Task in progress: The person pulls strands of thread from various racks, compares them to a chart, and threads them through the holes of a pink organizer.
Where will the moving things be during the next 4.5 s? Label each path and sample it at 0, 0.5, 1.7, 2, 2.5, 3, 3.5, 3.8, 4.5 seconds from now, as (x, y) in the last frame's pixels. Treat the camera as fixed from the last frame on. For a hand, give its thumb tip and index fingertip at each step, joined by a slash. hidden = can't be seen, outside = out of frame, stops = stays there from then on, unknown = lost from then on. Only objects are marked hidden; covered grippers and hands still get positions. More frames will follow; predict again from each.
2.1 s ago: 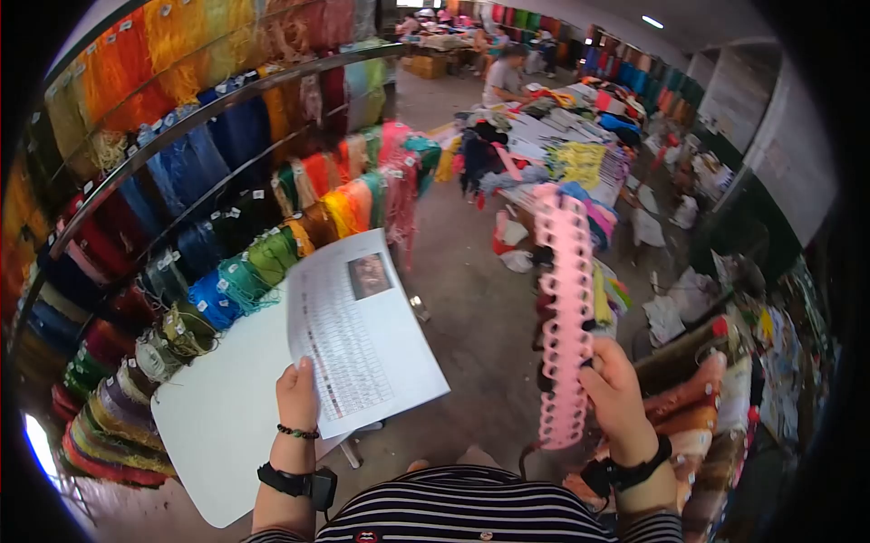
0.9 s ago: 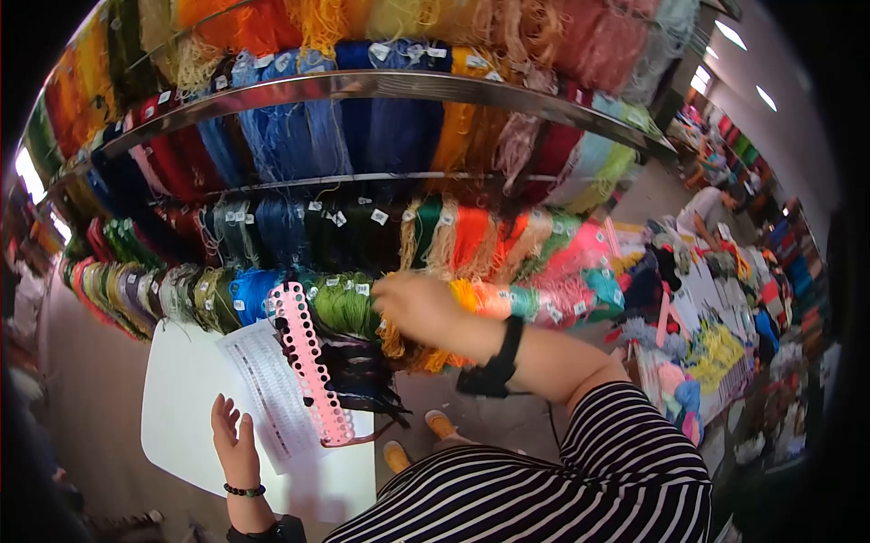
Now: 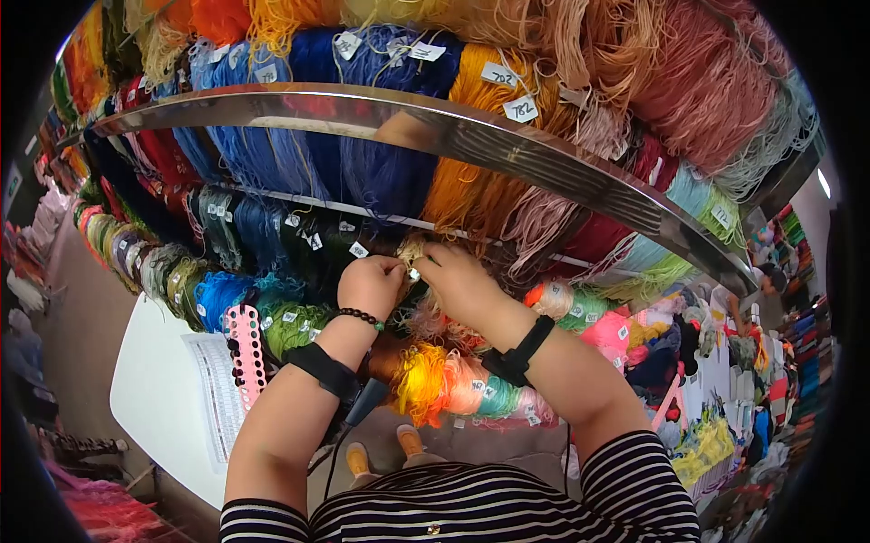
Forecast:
beige thread strand: hidden hidden (385, 260) (382, 270) (252, 341) (186, 505) (203, 508) (207, 502) (348, 413)
left hand: (401, 267)/(395, 264) (391, 270)/(391, 274) (380, 271)/(382, 272) (370, 285)/(375, 285) (125, 424)/(127, 433) (181, 500)/(192, 501) (189, 492)/(201, 491) (193, 488)/(203, 489) (229, 472)/(241, 468)
right hand: (432, 279)/(420, 262) (430, 279)/(421, 260) (430, 281)/(422, 263) (428, 281)/(415, 251) (417, 288)/(402, 244) (254, 488)/(232, 468) (196, 493)/(189, 477) (202, 490)/(201, 483) (587, 182)/(568, 189)

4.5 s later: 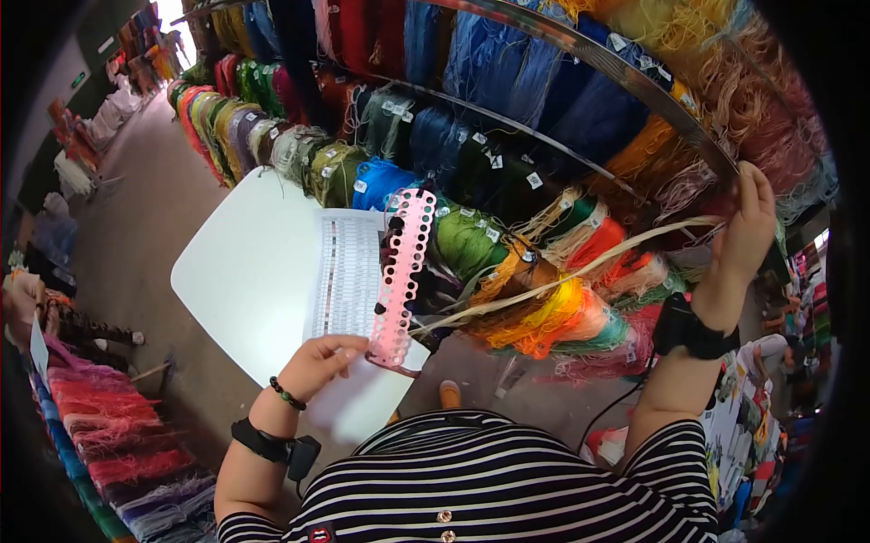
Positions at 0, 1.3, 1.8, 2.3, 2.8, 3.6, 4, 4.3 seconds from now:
pink thread organizer: (401, 278) (404, 268) (406, 268) (411, 271) (428, 271) (413, 270) stops
beige thread strand: (564, 278) (495, 274) (492, 269) (488, 276) (295, 290) (298, 317) stops
left hand: (354, 350)/(365, 350) (387, 271)/(386, 250) (375, 261)/(373, 247) (405, 294)/(403, 259) (187, 302)/(195, 290) (325, 324)/(329, 309) (371, 314)/(374, 303) (368, 318)/(372, 309)
right hand: (737, 161)/(731, 162) (394, 267)/(398, 282) (405, 271)/(407, 266) (422, 272)/(435, 265) (439, 274)/(442, 273) (521, 274)/(523, 267) (603, 229)/(604, 233) (614, 232)/(613, 233)

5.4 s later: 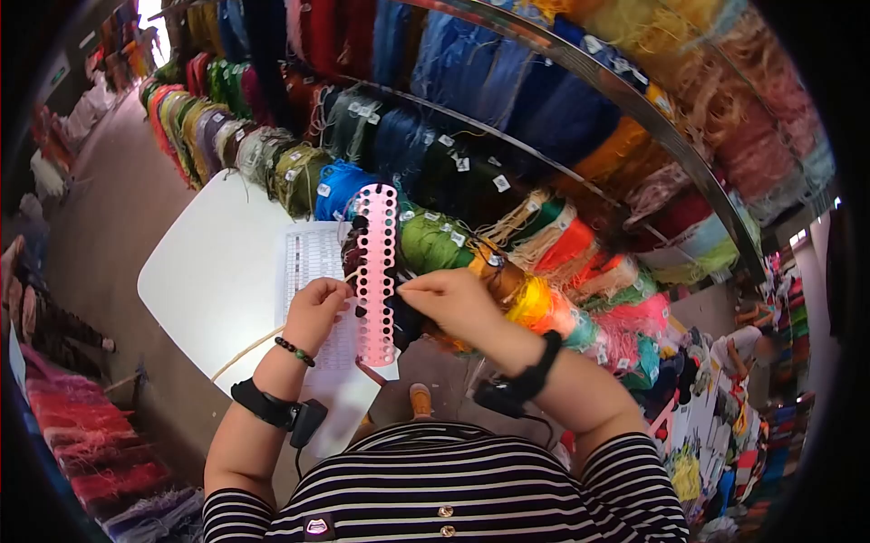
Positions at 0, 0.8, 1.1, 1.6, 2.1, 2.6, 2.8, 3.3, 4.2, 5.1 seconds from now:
peach thread strand: (402, 289) (369, 285) (381, 287) (379, 298) (209, 367) (295, 329) stops
left hand: (342, 293)/(347, 292) (359, 281)/(354, 255) (365, 288)/(365, 268) (371, 299)/(370, 268) (128, 397)/(130, 381) (201, 376)/(201, 365) (245, 352)/(250, 339) (318, 318)/(324, 312) (313, 325)/(320, 319) (329, 321)/(336, 316)
right hand: (408, 296)/(406, 292) (369, 281)/(375, 285) (382, 277)/(383, 272) (388, 284)/(399, 286) (387, 283)/(396, 291) (390, 287)/(403, 278) (465, 301)/(466, 293) (599, 283)/(594, 272) (593, 254)/(596, 261) (610, 256)/(606, 259)

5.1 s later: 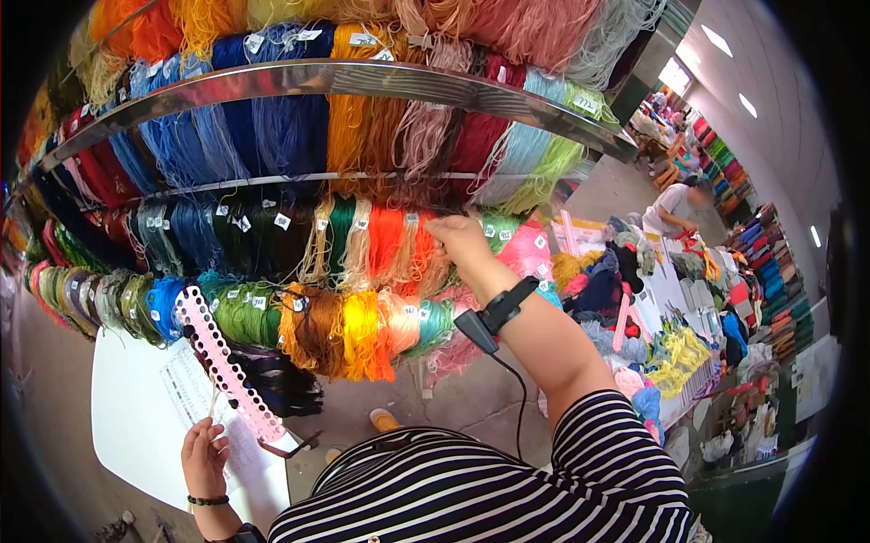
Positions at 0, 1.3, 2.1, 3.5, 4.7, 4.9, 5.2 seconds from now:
pale pink thread strand: (431, 227) (315, 423) (242, 444) (210, 383) stops
left hand: (201, 429)/(207, 421) (291, 433)/(305, 428) (259, 442)/(278, 455) (218, 390)/(208, 373) (195, 391)/(188, 378) (195, 391)/(190, 376) (202, 392)/(196, 370)
right hand: (428, 226)/(427, 231) (318, 425)/(323, 428) (219, 383)/(214, 390) (218, 387)/(228, 392) (231, 375)/(228, 369) stops

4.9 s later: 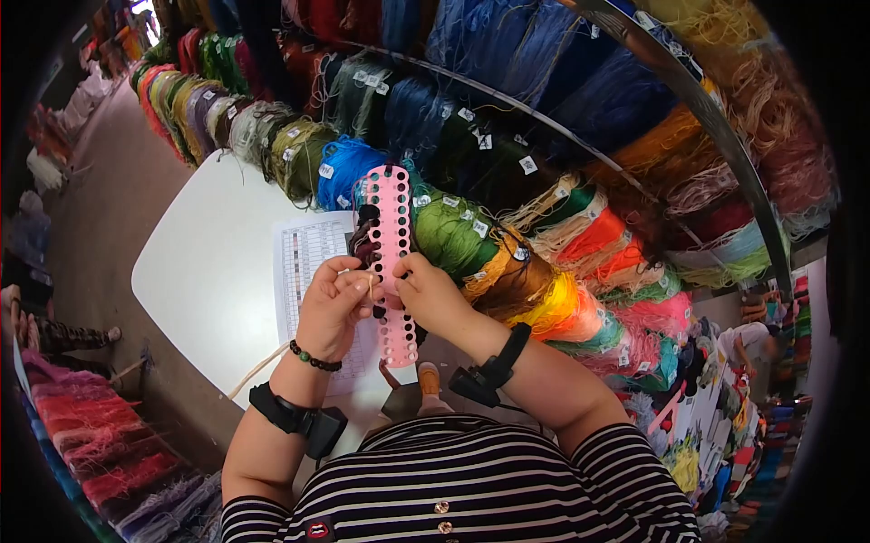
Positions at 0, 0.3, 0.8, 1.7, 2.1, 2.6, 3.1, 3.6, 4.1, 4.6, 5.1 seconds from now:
pink thread organizer: (393, 266) (393, 267) (391, 268) (398, 266) (390, 271) (390, 269) (379, 300) (330, 345) (34, 249) (152, 148) (223, 175)
printed paper chart: (304, 278) (304, 278) (304, 278) (304, 278) (304, 278) (304, 278) (297, 338) (198, 330) (121, 268) (166, 177) (207, 157)
beige thread strand: (261, 367) (261, 367) (261, 367) (261, 367) (261, 367) (261, 367) (286, 412) hidden hidden (39, 226) hidden
peach thread strand: (294, 358) (294, 358) (294, 358) (294, 358) (294, 358) (294, 358) (284, 378) (112, 516) hidden hidden hidden
pale pink thread strand: (374, 284) (374, 285) (365, 295) (287, 349) (310, 328) (310, 328) (303, 347) (190, 429) hidden hidden hidden
left hand: (360, 282)/(358, 261) (365, 287)/(363, 257) (347, 289)/(346, 264) (201, 396)/(207, 378) (282, 366)/(293, 354) (267, 338)/(261, 326) (255, 344)/(212, 308) (181, 356)/(147, 335) (106, 285)/(108, 275) (145, 186)/(151, 178) (167, 165)/(177, 163)
right hand: (405, 280)/(403, 273) (402, 284)/(400, 275) (401, 284)/(412, 285) (408, 278)/(420, 286) (400, 278)/(411, 294) (396, 294)/(407, 298) (389, 333)/(392, 331) (339, 416)/(331, 390) (27, 302)/(38, 286) (140, 174)/(145, 167) (216, 190)/(221, 196)

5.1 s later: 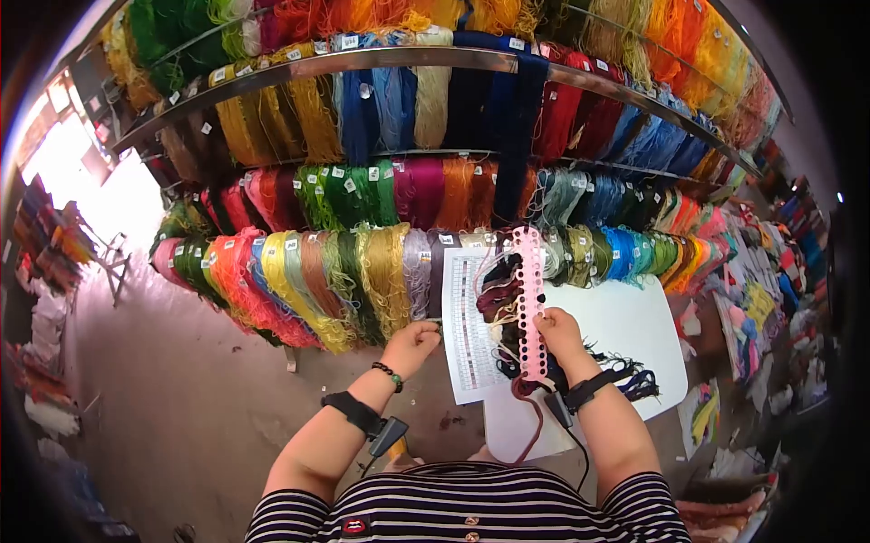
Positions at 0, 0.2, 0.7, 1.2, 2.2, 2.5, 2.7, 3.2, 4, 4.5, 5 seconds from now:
left hand: (437, 339)/(437, 331) (388, 347)/(389, 340) (354, 300)/(357, 294) (293, 246)/(295, 234) (281, 246)/(285, 228) (282, 247)/(286, 231) (281, 247)/(285, 230) (281, 246)/(286, 229) (282, 247)/(288, 230) (282, 247)/(286, 230) (298, 252)/(301, 224)
right hand: (536, 320)/(539, 321) (545, 316)/(557, 307) (533, 349)/(520, 344) (313, 257)/(313, 252) (308, 246)/(310, 250) (307, 249)/(311, 249) (306, 249)/(305, 252) (307, 253)/(304, 254) (302, 253)/(308, 256) (305, 249)/(305, 252) (314, 233)/(318, 240)

